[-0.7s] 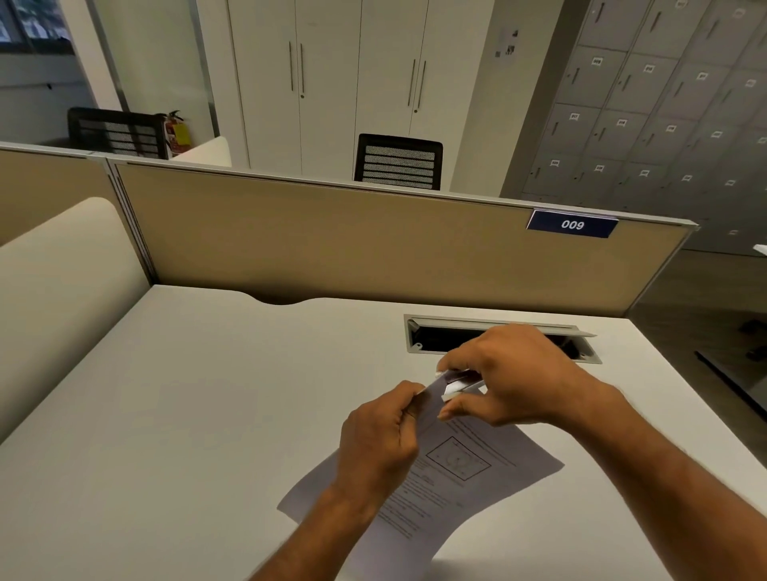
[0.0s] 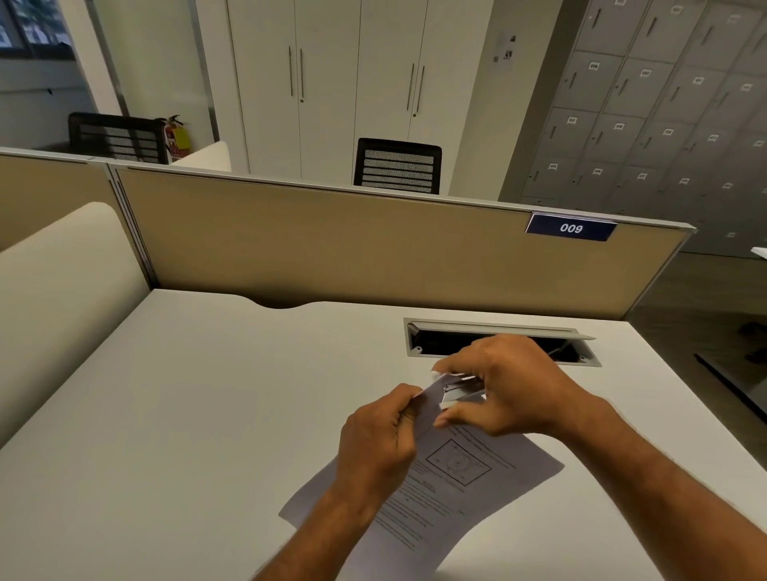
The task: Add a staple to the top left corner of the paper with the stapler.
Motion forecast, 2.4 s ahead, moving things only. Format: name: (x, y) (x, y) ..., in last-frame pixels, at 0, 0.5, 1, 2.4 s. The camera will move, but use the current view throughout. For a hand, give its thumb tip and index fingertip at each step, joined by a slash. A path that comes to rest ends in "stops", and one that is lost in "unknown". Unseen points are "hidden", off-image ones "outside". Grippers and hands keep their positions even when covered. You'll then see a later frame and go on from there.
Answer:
printed paper sheets: (429, 489) (429, 474) (424, 467) (412, 501)
small stapler: (464, 391) (548, 384) (534, 496) (530, 516)
left hand: (421, 403)/(429, 400) (387, 388)/(398, 393) (371, 386)/(382, 410) (351, 501)/(349, 492)
right hand: (435, 415)/(427, 369) (528, 370)/(529, 354) (519, 497)/(528, 504) (452, 496)/(451, 489)

